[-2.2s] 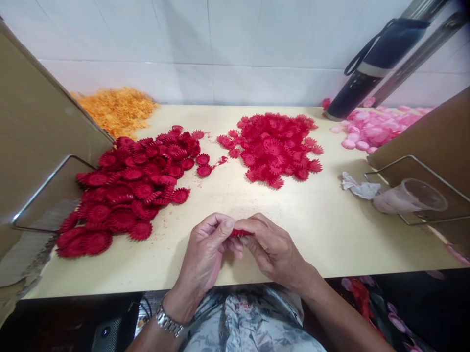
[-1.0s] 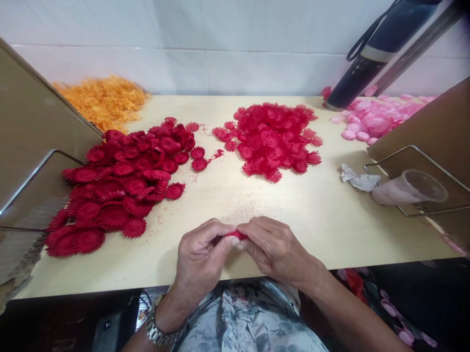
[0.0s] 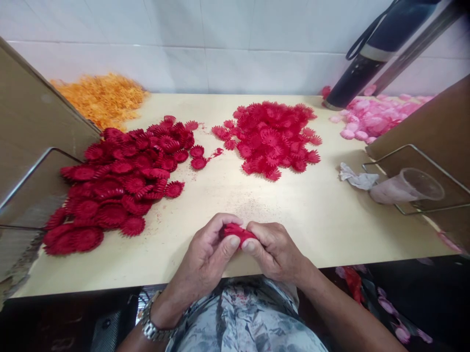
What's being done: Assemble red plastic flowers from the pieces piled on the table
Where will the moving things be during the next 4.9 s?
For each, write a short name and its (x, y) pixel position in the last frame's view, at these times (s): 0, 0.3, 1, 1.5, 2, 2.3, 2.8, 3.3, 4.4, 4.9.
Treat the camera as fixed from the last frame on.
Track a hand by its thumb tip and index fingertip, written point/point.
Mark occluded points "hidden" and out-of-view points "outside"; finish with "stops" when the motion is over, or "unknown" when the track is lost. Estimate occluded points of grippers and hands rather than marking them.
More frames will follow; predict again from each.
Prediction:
stack of red plastic flower pieces: (239, 234) (239, 237) (238, 223) (238, 221) (239, 226) (247, 221) (243, 229) (240, 225) (246, 227) (246, 225)
left hand: (238, 236)/(243, 230) (239, 239)/(244, 239) (242, 225)/(241, 233) (240, 220)/(241, 227) (245, 220)/(237, 219) (248, 220)/(250, 217) (241, 231)/(246, 233) (236, 222)/(237, 225) (249, 236)/(245, 217) (239, 221)/(236, 222)
right hand: (244, 243)/(260, 255) (246, 240)/(262, 252) (245, 224)/(255, 242) (242, 222)/(246, 238) (238, 239)/(238, 228) (249, 224)/(247, 225) (249, 235)/(243, 231) (243, 231)/(242, 228) (247, 235)/(243, 218) (244, 231)/(238, 222)

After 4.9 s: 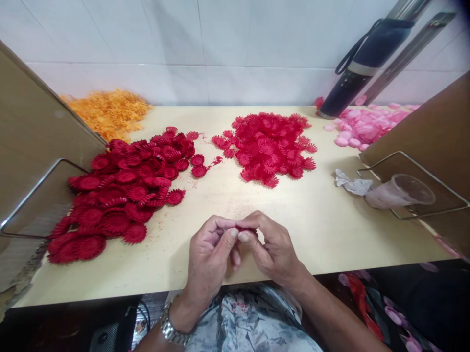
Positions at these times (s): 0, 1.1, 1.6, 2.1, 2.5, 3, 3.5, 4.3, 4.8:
stack of red plastic flower pieces: (245, 231) (233, 237) (237, 233) (239, 232) (236, 232) (222, 229) (236, 224) (240, 144) (255, 207)
red plastic flower piece: hidden hidden hidden hidden (248, 228) (274, 201) (267, 216) hidden hidden
left hand: (238, 228)/(235, 229) (242, 232)/(244, 234) (240, 225)/(243, 245) (239, 227)/(244, 221) (244, 228)/(241, 229) (233, 219)/(232, 218) (256, 221)/(252, 212) (258, 139)/(254, 142) (249, 197)/(266, 194)
right hand: (243, 237)/(237, 228) (251, 226)/(244, 220) (240, 240)/(245, 235) (250, 222)/(252, 230) (240, 240)/(240, 234) (272, 201)/(269, 208) (264, 213)/(275, 227) (292, 144)/(290, 143) (247, 212)/(253, 200)

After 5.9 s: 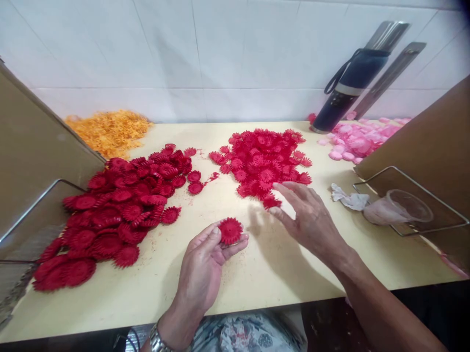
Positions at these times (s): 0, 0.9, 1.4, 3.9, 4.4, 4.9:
stack of red plastic flower pieces: (230, 231) (243, 239) (236, 238) (195, 242) (185, 248) (176, 253)
crumpled white tissue: (350, 198) (350, 198) (350, 198) (323, 198) (269, 213) (275, 226)
left hand: (227, 227)/(234, 226) (243, 236)/(249, 232) (238, 231)/(237, 234) (206, 241)/(201, 231) (194, 243)/(191, 232) (188, 253)/(184, 240)
right hand: (271, 209)/(270, 192) (254, 228)/(253, 214) (276, 218)/(262, 215) (326, 204)/(323, 207) (274, 221)/(271, 227) (281, 236)/(278, 239)

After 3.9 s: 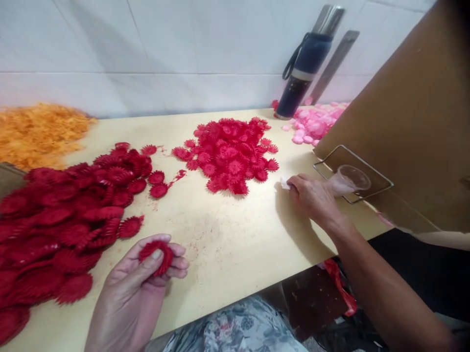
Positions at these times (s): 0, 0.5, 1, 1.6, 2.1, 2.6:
stack of red plastic flower pieces: (156, 257) (145, 267) (133, 276) (130, 289) (92, 325) (66, 344)
crumpled white tissue: (288, 184) (237, 209) (247, 219) (276, 273) (210, 270) (163, 274)
left hand: (169, 254)/(164, 242) (156, 258)/(151, 246) (149, 272)/(143, 258) (140, 283)/(137, 269) (113, 307)/(109, 294) (78, 325)/(81, 311)
right hand: (292, 189)/(290, 192) (244, 214)/(243, 221) (255, 227)/(252, 231) (286, 279)/(275, 288) (226, 261)/(219, 272) (188, 264)/(178, 273)

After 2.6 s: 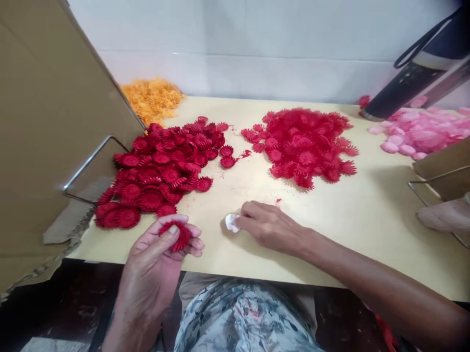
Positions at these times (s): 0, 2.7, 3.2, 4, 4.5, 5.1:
stack of red plastic flower pieces: (175, 236) hidden hidden hidden hidden (183, 223)
crumpled white tissue: (233, 222) (298, 209) (244, 205) (218, 162) (232, 155) (259, 144)
right hand: (248, 225)/(236, 229) (302, 214)/(290, 215) (252, 199)/(245, 204) (230, 167)/(225, 170) (243, 158)/(236, 160) (259, 143)/(255, 151)

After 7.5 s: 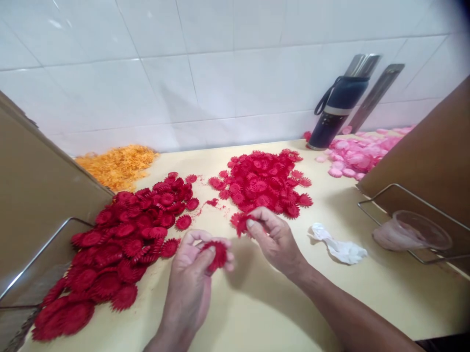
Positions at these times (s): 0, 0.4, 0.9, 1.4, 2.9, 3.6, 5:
stack of red plastic flower pieces: (214, 255) (235, 225) (234, 233) (234, 225) (234, 236) (230, 226) (232, 252)
red plastic flower piece: (242, 224) (258, 226) hidden hidden hidden hidden hidden
left hand: (219, 244)/(208, 238) (242, 223)/(241, 232) (244, 229)/(244, 231) (231, 223)/(230, 227) (238, 224)/(239, 227) (231, 220)/(228, 228) (235, 229)/(234, 246)
right hand: (250, 219)/(249, 227) (245, 225)/(244, 226) (248, 225)/(256, 240) (265, 207)/(256, 207) (241, 226)/(242, 226) (270, 201)/(262, 200) (241, 230)/(240, 237)

